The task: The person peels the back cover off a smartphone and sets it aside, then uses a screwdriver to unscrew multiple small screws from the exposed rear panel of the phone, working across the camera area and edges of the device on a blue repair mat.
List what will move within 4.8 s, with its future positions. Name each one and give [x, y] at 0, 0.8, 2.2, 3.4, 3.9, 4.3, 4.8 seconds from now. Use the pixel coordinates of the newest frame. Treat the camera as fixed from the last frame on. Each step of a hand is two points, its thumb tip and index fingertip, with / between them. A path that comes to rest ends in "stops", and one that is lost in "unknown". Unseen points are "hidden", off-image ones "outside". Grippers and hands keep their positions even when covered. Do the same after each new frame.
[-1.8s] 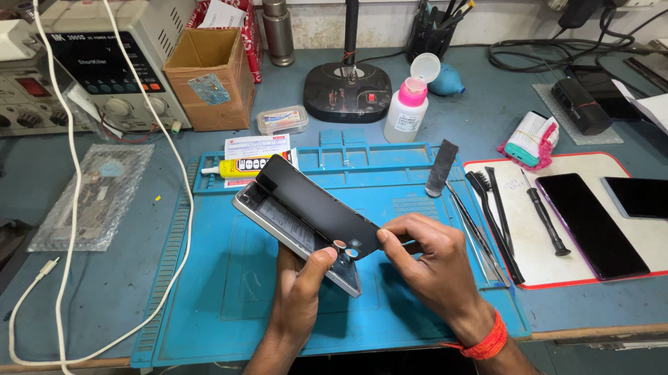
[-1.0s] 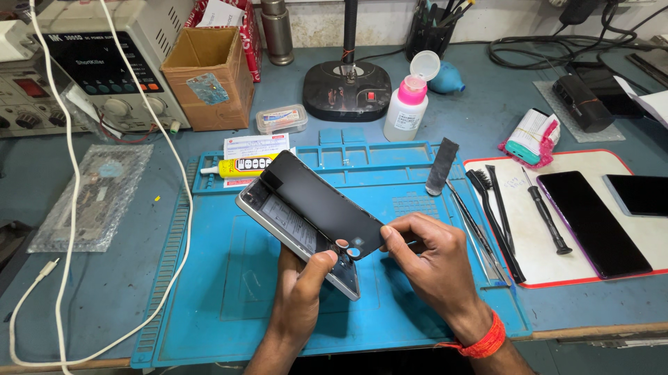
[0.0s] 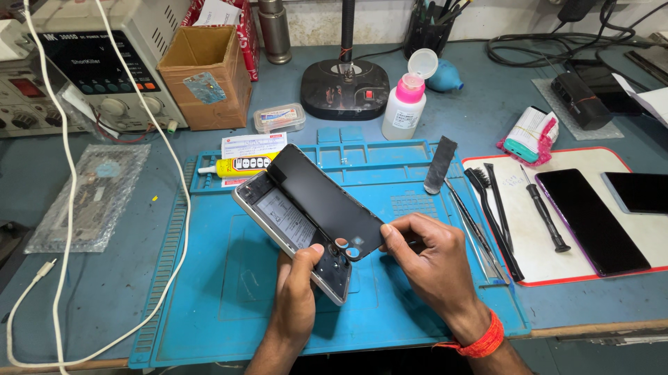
smartphone body with exposed battery: [292, 236] [291, 237] [287, 238] [291, 239] [295, 238] [298, 239] [313, 241]
white phone back cover with grey inside: [325, 202] [328, 198] [335, 198] [341, 198] [346, 196] [351, 197] [368, 207]
left hand: [314, 246]/[341, 243] [312, 248]/[337, 241] [284, 243]/[310, 227] [285, 246]/[309, 227] [289, 240]/[313, 225] [301, 237]/[320, 224] [315, 239]/[327, 223]
right hand: [386, 229]/[385, 233] [389, 229]/[387, 235] [390, 228]/[387, 219] [412, 214]/[387, 225] [410, 219]/[387, 242] [435, 222]/[383, 240] [396, 226]/[382, 216]

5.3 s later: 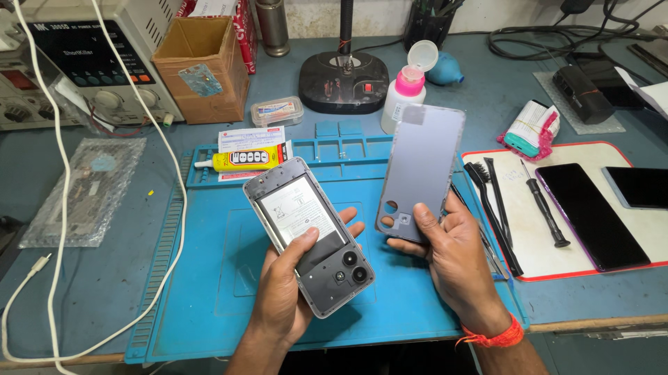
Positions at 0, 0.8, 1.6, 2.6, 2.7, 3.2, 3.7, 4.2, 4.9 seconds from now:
smartphone body with exposed battery: [308, 235] [326, 223] [320, 227] [353, 266] [354, 266] [290, 255] stops
white phone back cover with grey inside: [421, 173] [481, 157] [503, 159] [481, 167] [436, 205] [369, 261] [385, 275] [388, 277] [391, 279]
left hand: [312, 228]/[327, 204] [328, 235]/[335, 202] [313, 239]/[332, 200] [353, 278]/[369, 231] [352, 274]/[365, 231] [364, 211]/[371, 191] [379, 239]/[378, 199] [373, 234]/[382, 208] [367, 241]/[379, 209]
right hand: [421, 204]/[410, 184] [456, 192]/[452, 173] [470, 205]/[472, 187] [449, 208]/[456, 192] [430, 219]/[434, 200] [390, 255]/[397, 246] [414, 228]/[401, 226] [433, 215]/[401, 223] [435, 213]/[403, 221]

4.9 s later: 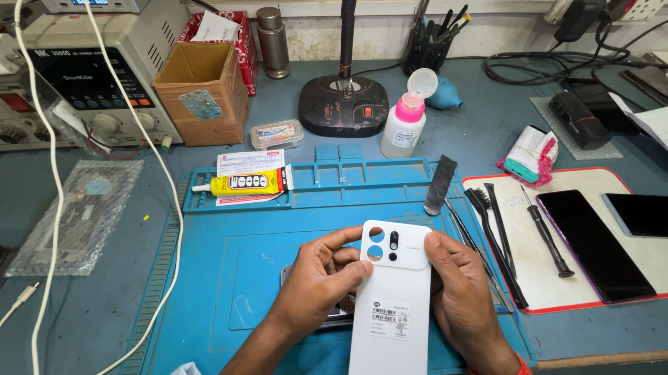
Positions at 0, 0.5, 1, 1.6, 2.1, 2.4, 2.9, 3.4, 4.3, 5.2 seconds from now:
white phone back cover with grey inside: [391, 305] [380, 310] [375, 309] [378, 308] [378, 309] [379, 310] [376, 308] [361, 281] [379, 249] [378, 247]
left hand: [366, 267]/[378, 232] [376, 259]/[388, 268] [372, 256]/[373, 275] [374, 254]/[375, 275] [374, 256]/[381, 274] [374, 257]/[378, 276] [371, 255]/[371, 278] [337, 229]/[350, 245] [375, 267]/[382, 261] [351, 244]/[375, 263]
right hand: [435, 237]/[402, 244] [419, 249]/[390, 247] [422, 246]/[392, 241] [423, 246]/[390, 245] [421, 247]/[388, 250] [420, 248]/[388, 249] [419, 247]/[389, 240] [383, 282]/[378, 241] [397, 260]/[403, 225] [410, 258]/[404, 227]

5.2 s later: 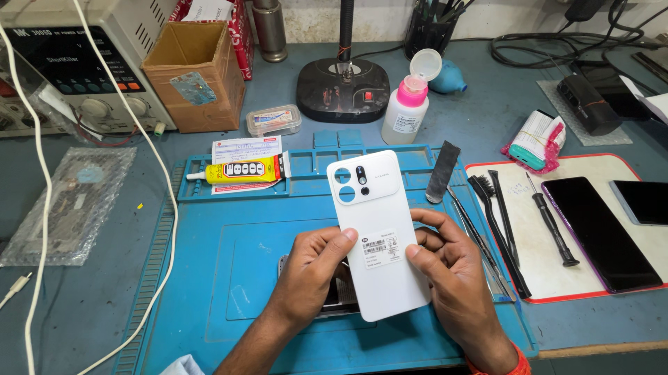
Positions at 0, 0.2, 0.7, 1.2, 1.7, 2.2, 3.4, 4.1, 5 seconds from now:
white phone back cover with grey inside: [378, 235] [374, 232] [371, 229] [371, 261] [338, 213] [376, 228] [361, 262] [367, 260] [378, 257]
left hand: [351, 232]/[375, 252] [340, 224]/[361, 227] [340, 223]/[349, 213] [358, 276]/[363, 194] [344, 228]/[306, 169] [356, 234]/[350, 203] [333, 223]/[331, 251] [334, 228]/[341, 237] [324, 239]/[353, 237]
right hand: [411, 247]/[405, 215] [408, 250]/[402, 218] [405, 243]/[394, 238] [381, 277]/[364, 243] [383, 282]/[361, 252] [410, 245]/[397, 259] [401, 263]/[397, 273] [410, 268]/[398, 264] [426, 281]/[391, 258]

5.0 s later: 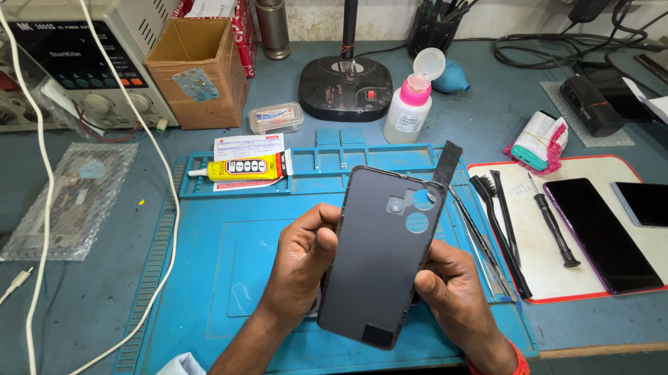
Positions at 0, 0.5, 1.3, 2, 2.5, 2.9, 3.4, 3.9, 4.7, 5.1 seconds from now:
smartphone body with exposed battery: [313, 307] [313, 307] [313, 307] [313, 307] [313, 307] [350, 279] [352, 279] [371, 269] [384, 267] [384, 267]
white phone back cover with grey inside: [380, 256] [387, 236] [366, 206] [358, 171] [355, 181] stops
black precision screwdriver: [554, 227] [554, 227] [554, 227] [554, 227] [554, 227] [554, 227] [566, 215] [519, 217] [358, 261] [350, 236]
left hand: [326, 236]/[355, 236] [368, 246]/[365, 206] [335, 211]/[336, 181] [344, 159]/[354, 138] [357, 225]/[362, 176] [311, 324]/[311, 249] [316, 325]/[313, 244] [336, 312]/[332, 226] [354, 311]/[336, 215] [354, 311]/[336, 216]
right hand: [427, 280]/[392, 257] [424, 252]/[398, 253] [497, 252]/[423, 257] [473, 245]/[413, 256] [428, 245]/[424, 243] [538, 229]/[556, 206] [591, 234]/[603, 220] [539, 208]/[546, 191] [409, 247]/[414, 206] [399, 224]/[407, 181]

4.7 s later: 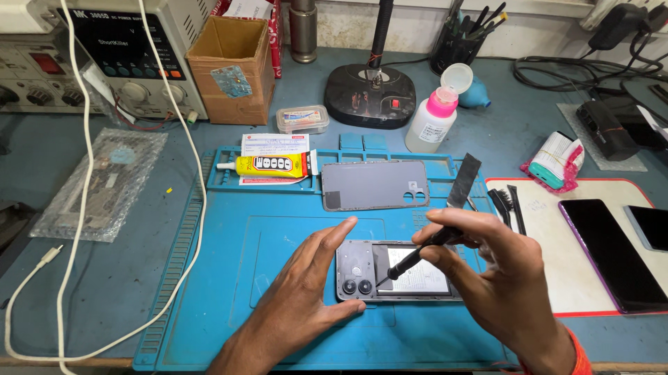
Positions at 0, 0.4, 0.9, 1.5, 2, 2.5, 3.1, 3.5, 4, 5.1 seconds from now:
black precision screwdriver: [420, 253] [411, 230] [398, 261] [397, 263] [391, 264] [390, 270] [391, 274] [391, 274] [383, 275] [395, 276]
left hand: [363, 313]/[352, 218] [363, 313]/[352, 219] [364, 312]/[353, 219] [363, 313]/[357, 224] [365, 314]/[359, 226] [366, 297]/[364, 238] [380, 292]/[376, 248] [379, 293]/[361, 251] [381, 294]/[348, 259] [397, 291]/[369, 246]
right hand: [425, 253]/[433, 214] [417, 230]/[428, 189] [398, 269]/[407, 222] [390, 268]/[399, 221] [380, 282]/[384, 236] [385, 288]/[384, 238] [387, 291]/[384, 244] [393, 291]/[388, 248] [388, 294]/[376, 247] [384, 297]/[382, 248]

